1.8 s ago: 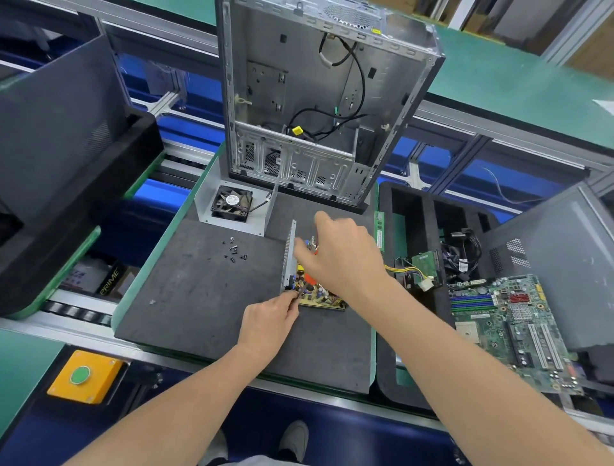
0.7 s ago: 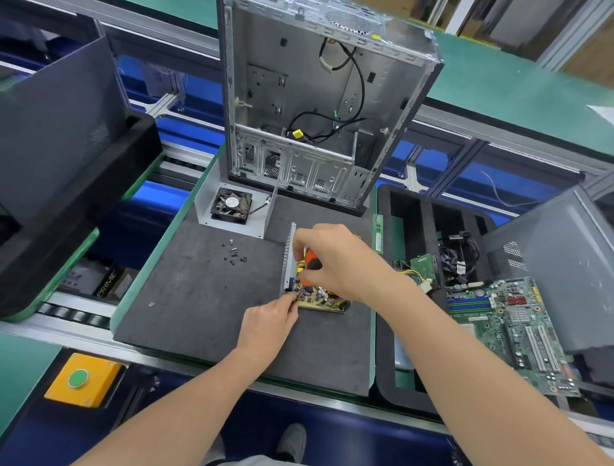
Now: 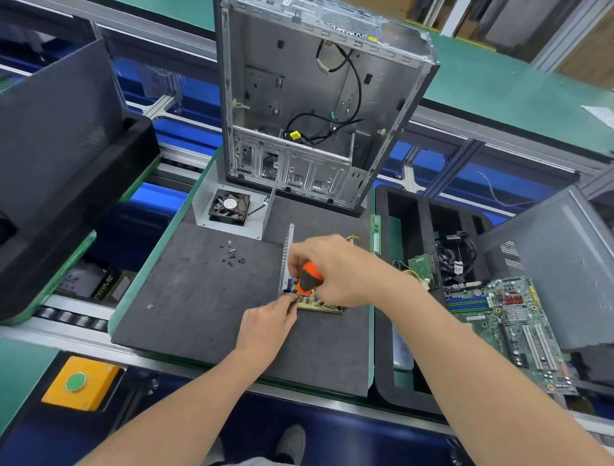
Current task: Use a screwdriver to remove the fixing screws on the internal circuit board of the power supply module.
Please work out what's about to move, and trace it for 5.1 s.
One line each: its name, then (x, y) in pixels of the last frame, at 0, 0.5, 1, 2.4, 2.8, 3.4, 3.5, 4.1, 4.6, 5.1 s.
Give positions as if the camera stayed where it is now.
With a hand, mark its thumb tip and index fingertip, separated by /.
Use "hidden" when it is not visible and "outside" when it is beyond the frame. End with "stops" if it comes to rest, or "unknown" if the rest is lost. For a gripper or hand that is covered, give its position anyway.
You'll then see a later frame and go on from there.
orange and black screwdriver: (307, 281) (273, 329) (290, 284) (322, 259) (327, 265) (332, 269) (336, 270) (374, 281) (415, 280) (433, 287)
right hand: (321, 284)/(300, 275) (292, 328)/(270, 301) (288, 298)/(300, 286) (313, 247)/(323, 253) (319, 251)/(329, 258) (324, 254)/(334, 264) (328, 254)/(338, 265) (367, 265)/(376, 275) (416, 259)/(420, 270) (438, 264)/(442, 276)

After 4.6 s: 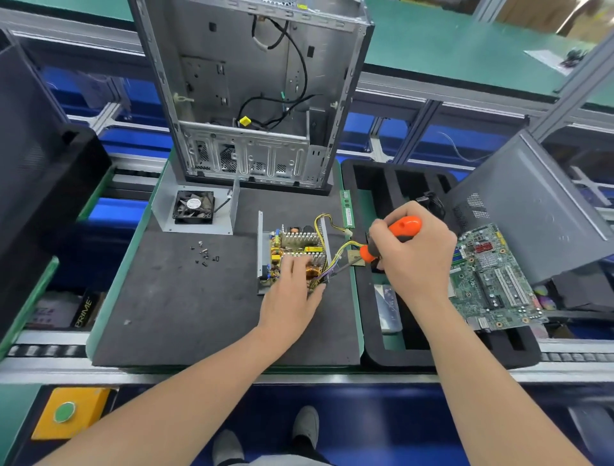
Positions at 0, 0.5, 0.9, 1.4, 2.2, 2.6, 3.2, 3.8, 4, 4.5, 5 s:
orange and black screwdriver: (381, 244) (399, 246) (370, 251) (340, 250) (343, 253) (344, 251) (341, 250) (336, 263) (330, 265) (329, 263) (330, 260)
left hand: (320, 285)/(311, 265) (311, 266)/(312, 274) (308, 266)/(309, 267) (310, 298)/(321, 268) (295, 309)/(313, 290) stops
right hand: (379, 223)/(384, 233) (400, 224)/(405, 235) (363, 232)/(372, 241) (330, 238)/(340, 243) (335, 242)/(343, 247) (335, 241)/(343, 246) (334, 249)/(343, 237) (346, 263)/(328, 260) (313, 232)/(334, 234) (312, 240)/(336, 238) (341, 258)/(319, 259)

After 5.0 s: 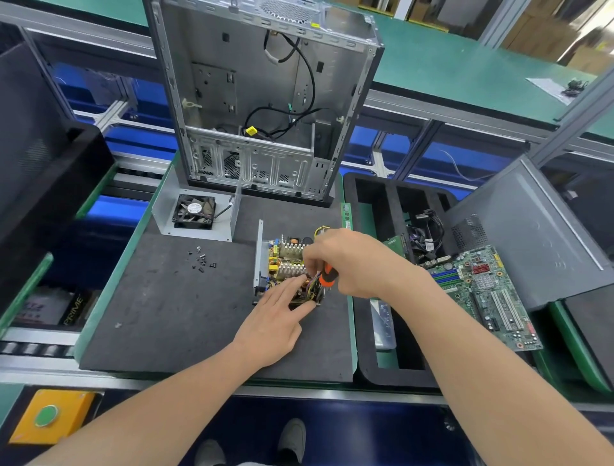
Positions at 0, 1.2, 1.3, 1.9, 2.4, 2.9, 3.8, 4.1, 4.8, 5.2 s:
left hand: (292, 323)/(309, 303) (292, 323)/(309, 304) (293, 322)/(309, 304) (292, 323)/(309, 304) (293, 323)/(309, 304) (293, 323)/(309, 304) (292, 323)/(308, 303) (293, 323)/(309, 303) (293, 321)/(306, 303) (304, 315)/(301, 305)
right hand: (339, 273)/(317, 273) (339, 276)/(320, 269) (331, 272)/(333, 261) (338, 278)/(319, 268) (337, 273)/(320, 265) (325, 258)/(340, 260) (336, 275)/(316, 264) (319, 254)/(332, 256) (338, 272)/(332, 268) (334, 278)/(328, 273)

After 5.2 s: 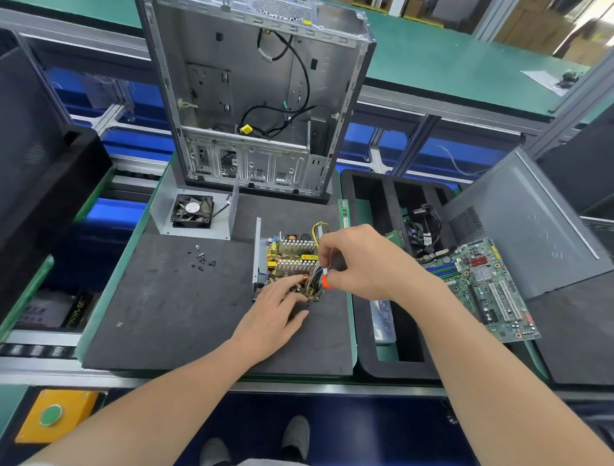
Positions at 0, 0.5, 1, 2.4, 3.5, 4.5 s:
orange and black screwdriver: (331, 272) (328, 272) (312, 251) (333, 215) (299, 209) (315, 203)
left hand: (303, 311)/(301, 300) (298, 309)/(293, 303) (221, 300)/(218, 300) (263, 260)/(271, 234) (267, 288)/(254, 231) (259, 235)/(266, 224)
right hand: (332, 272)/(325, 267) (328, 272)/(324, 268) (309, 250)/(307, 244) (323, 217)/(332, 205) (287, 210)/(295, 198) (302, 200)/(315, 190)

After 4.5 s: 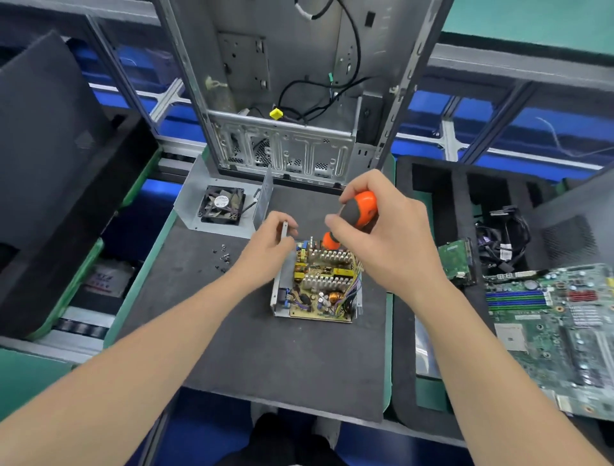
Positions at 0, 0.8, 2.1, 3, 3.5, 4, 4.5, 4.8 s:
orange and black screwdriver: (347, 222) (345, 235) (388, 254) (390, 268) (370, 252) (365, 252) (362, 252) (355, 245)
open power supply module with circuit board: (319, 282) (316, 289) (325, 297) (327, 296) (315, 304) (314, 302) (323, 311) (323, 311)
left hand: (287, 241)/(295, 229) (312, 329)/(282, 329) (289, 336)/(289, 267) (300, 272)/(315, 227) (294, 286)/(302, 233) (279, 296)/(288, 248) (308, 272)/(325, 261) (342, 279)/(331, 275)
right hand: (329, 218)/(348, 204) (325, 232)/(343, 219) (373, 249)/(387, 236) (377, 255)/(396, 249) (355, 247)/(371, 237) (353, 250)/(366, 239) (349, 249)/(362, 238) (339, 245)/(362, 249)

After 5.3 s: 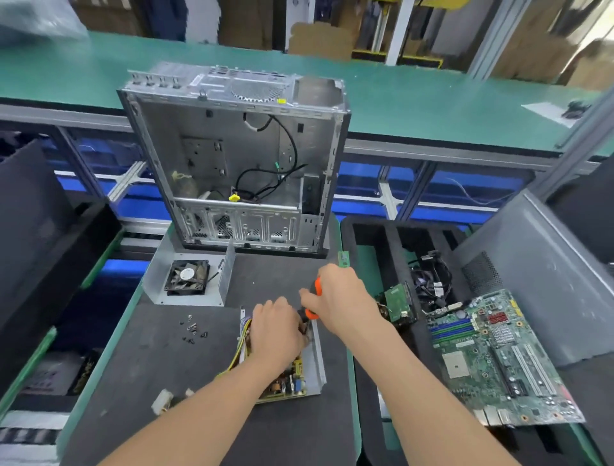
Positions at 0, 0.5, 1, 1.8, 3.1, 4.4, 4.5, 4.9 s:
left hand: (304, 331)/(294, 330) (300, 320)/(300, 310) (308, 327)/(296, 320) stops
right hand: (303, 289)/(324, 295) (324, 308)/(313, 309) (303, 295)/(313, 294) (295, 281)/(314, 283) (289, 287)/(309, 276) (315, 303)/(298, 307) (300, 309)/(292, 297) (300, 296)/(295, 292)

